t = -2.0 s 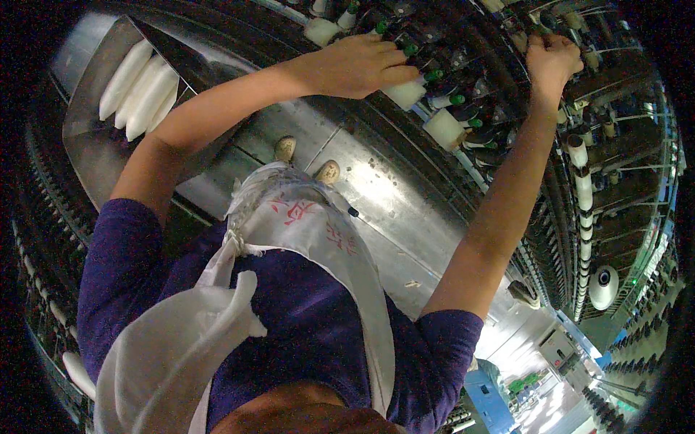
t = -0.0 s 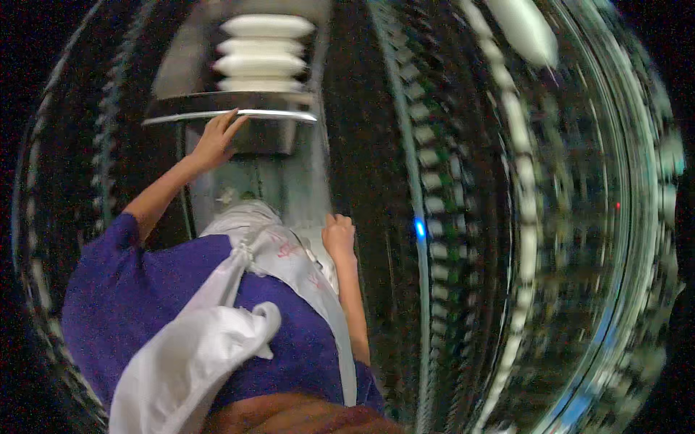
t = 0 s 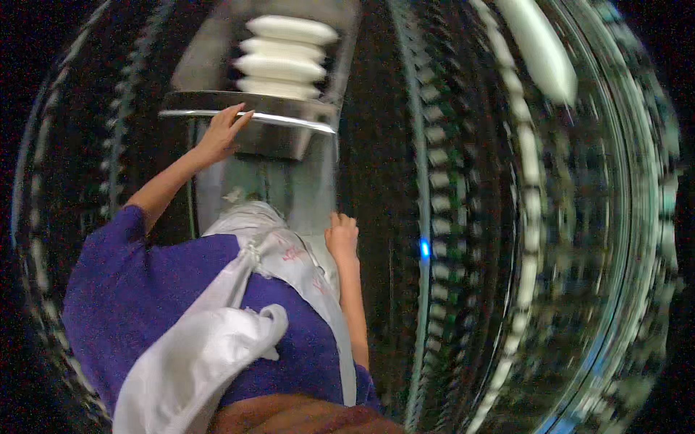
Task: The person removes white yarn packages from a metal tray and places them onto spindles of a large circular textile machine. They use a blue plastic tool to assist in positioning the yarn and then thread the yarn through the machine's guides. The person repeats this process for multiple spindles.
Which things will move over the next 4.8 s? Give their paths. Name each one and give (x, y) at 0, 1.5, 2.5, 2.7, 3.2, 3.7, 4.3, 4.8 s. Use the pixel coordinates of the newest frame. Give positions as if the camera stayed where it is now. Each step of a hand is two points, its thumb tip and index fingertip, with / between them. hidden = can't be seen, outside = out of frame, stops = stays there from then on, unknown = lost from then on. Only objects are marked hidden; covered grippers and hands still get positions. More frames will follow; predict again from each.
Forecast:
metal cart: (261, 71) outside outside outside outside outside outside outside
left hand: (237, 147)/(257, 118) (265, 3)/outside outside outside unknown
right hand: (328, 232)/(334, 212) (340, 7)/outside outside outside outside outside outside outside

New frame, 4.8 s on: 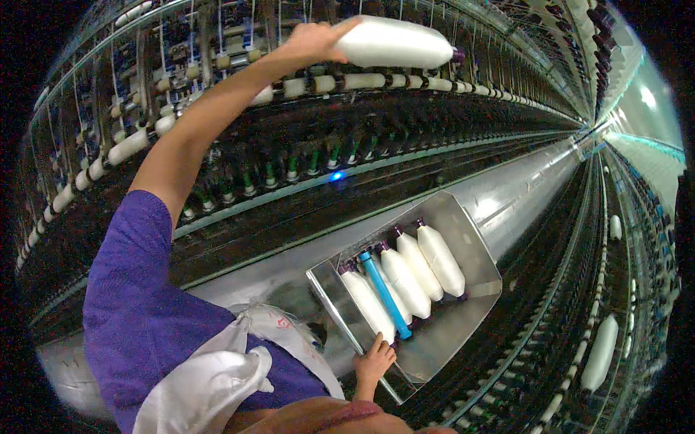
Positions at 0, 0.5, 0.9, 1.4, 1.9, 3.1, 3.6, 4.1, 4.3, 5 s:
metal cart: (410, 291) (435, 259) (446, 251) (453, 253) stops
large white yarn package on purple tube: (393, 43) (457, 64) (443, 69) stops
large white yarn package on purple tube: (367, 304) (367, 304) (367, 304) (367, 304) (367, 304) (367, 304) (412, 283) (485, 239) (521, 220) (512, 360)
left hand: (344, 60)/(362, 21) (424, 67)/(437, 38) outside (274, 28)/(275, 22) (289, 64)/(276, 49) (224, 90)/(215, 78) unknown
right hand: (363, 354)/(381, 335) (407, 324)/(424, 302) (420, 306)/(439, 285) (393, 131)/(391, 117) (308, 24)/(308, 16) (433, 269)/(432, 265) (374, 254)/(384, 240) (477, 251)/(489, 247) (522, 267)/(544, 274) (410, 394)/(429, 387)

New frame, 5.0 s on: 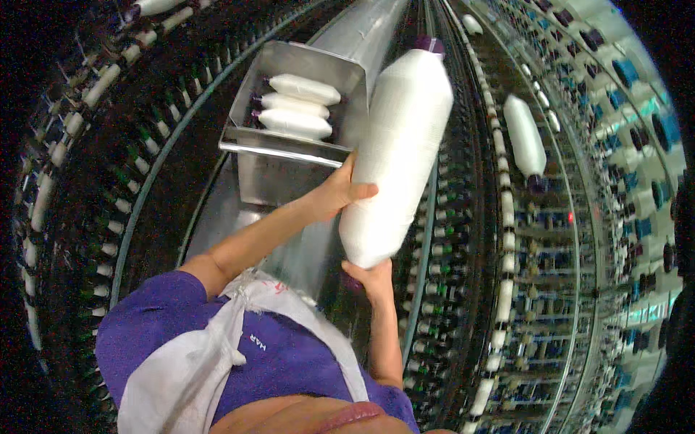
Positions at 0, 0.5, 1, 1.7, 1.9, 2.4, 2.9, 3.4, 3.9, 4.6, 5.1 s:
metal cart: (299, 114) (299, 114) (299, 114) (299, 114) (299, 114) (299, 114) (304, 120) (296, 126) (300, 112) (271, 90) (271, 90)
large white yarn package on purple tube: (396, 157) (457, 232) (501, 270) (539, 301) (537, 300) (534, 231) hidden hidden hidden hidden hidden
large white yarn package on purple tube: (304, 89) (304, 89) (304, 89) (304, 89) (304, 89) (304, 89) (304, 94) (302, 103) (311, 98) (166, 94) (29, 272)
left hand: (373, 184)/(374, 150) (411, 232)/(429, 241) (444, 249)/(447, 255) (267, 273)/(260, 274) (244, 259)/(239, 259) (278, 119)/(278, 112) (267, 92)/(274, 80) (262, 113)/(269, 97) (299, 124)/(298, 125) (214, 183)/(162, 164) (52, 270)/(41, 283)
right hand: (349, 265)/(360, 245) (415, 318)/(389, 286) (425, 327)/(441, 320) (520, 373)/(544, 358) (525, 345)/(547, 331) (343, 180)/(348, 164) (320, 189)/(324, 181) (314, 193)/(318, 185) (324, 161)/(325, 155) (216, 125)/(200, 128) (107, 235)/(90, 219)

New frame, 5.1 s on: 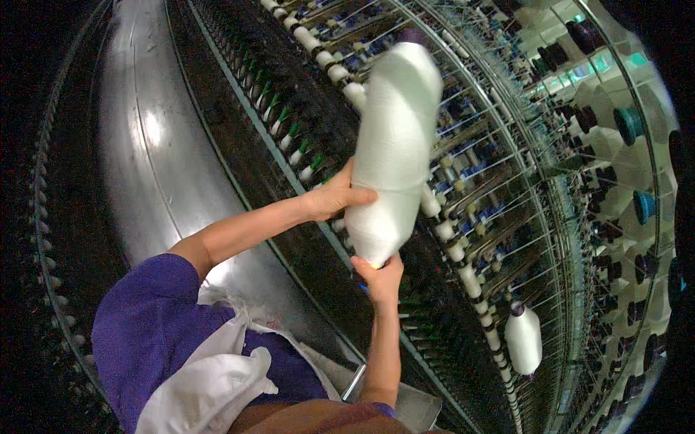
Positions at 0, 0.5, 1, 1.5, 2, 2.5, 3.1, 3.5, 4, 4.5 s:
large white yarn package on purple tube: (393, 152) (392, 81) (361, 68) hidden hidden hidden hidden hidden hidden hidden
small yarn bobbin on green tube: hidden hidden (368, 268) (368, 268) (371, 270) (358, 302) (320, 309) (311, 293) (281, 263) (281, 273)
left hand: (377, 196)/(375, 154) (382, 115)/(380, 104) (321, 238)/(323, 232) (363, 291)/(366, 277) (396, 267)/(392, 256) (403, 262)/(399, 274) (315, 302)/(342, 297) (311, 295)/(336, 292) (289, 272)/(304, 259) (303, 279)/(299, 274)
right hand: (356, 256)/(377, 239) (437, 142)/(450, 123) (375, 291)/(386, 280) (344, 393)/(361, 394) (358, 391)/(371, 390) (376, 325)/(383, 313) (328, 328)/(335, 320) (335, 318)/(338, 324) (390, 311)/(385, 309) (388, 270)/(381, 269)

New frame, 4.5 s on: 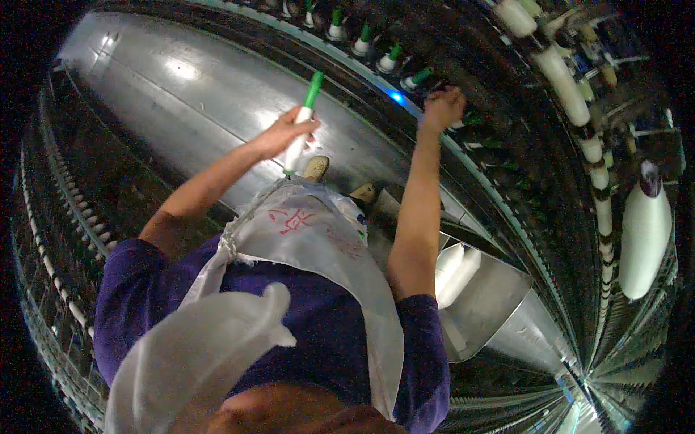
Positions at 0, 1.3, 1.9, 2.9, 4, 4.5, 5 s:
small yarn bobbin on green tube: (301, 126) (338, 153) (300, 100) (295, 64) (436, 95) (413, 78) (413, 78)
white segmented clearer roller: (561, 87) (561, 87) (561, 87) (561, 87) (561, 87) (560, 67) (436, 197)
left hand: (319, 126)/(318, 121) (319, 148)/(361, 129) (319, 115)/(341, 91) (298, 49)/(302, 33) (461, 69)/(479, 56) (568, 88)/(583, 86) (447, 202)/(473, 200)
right hand: (454, 88)/(445, 88) (350, 184)/(357, 178) (516, 205)/(513, 201) (429, 133)/(430, 134) (547, 101)/(533, 94) (408, 105)/(407, 106) (423, 180)/(431, 172)

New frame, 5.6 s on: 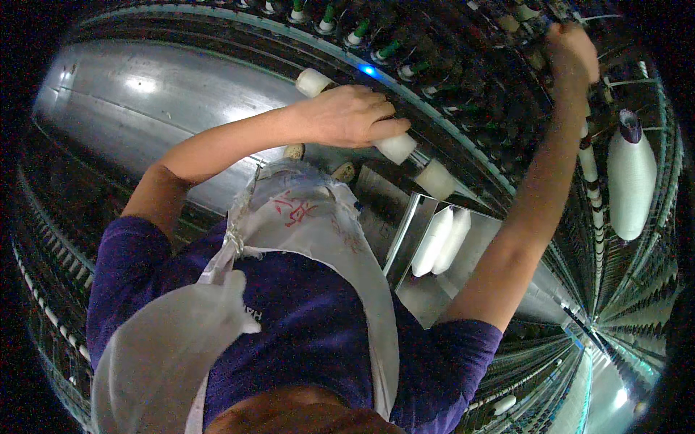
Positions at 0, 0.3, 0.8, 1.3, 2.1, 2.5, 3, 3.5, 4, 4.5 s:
small yarn bobbin on green tube: (386, 52) (386, 52) (386, 52) (386, 52) (412, 64) (439, 54) (366, 133) (354, 153) (352, 157) (367, 162)
white segmented clearer roller: (371, 128) (356, 107) (477, 70) (553, 44) (546, 62) stops
left hand: (368, 135)/(400, 122) (356, 116)/(384, 100) (480, 77)/(502, 76) (548, 50)/(559, 50) (414, 68)/(405, 46) (449, 52)/(444, 34) (409, 51)/(410, 69) (388, 85)/(393, 95) (388, 91)/(387, 92) (401, 137)/(395, 140)
right hand: (549, 22)/(558, 26) (525, 10)/(536, 12) (590, 107)/(597, 106) (397, 159)/(399, 158) (369, 185)/(375, 171) (366, 190)/(372, 177) (381, 140)/(373, 149) (386, 133)/(367, 148) (363, 134)/(367, 142) (439, 115)/(434, 114)

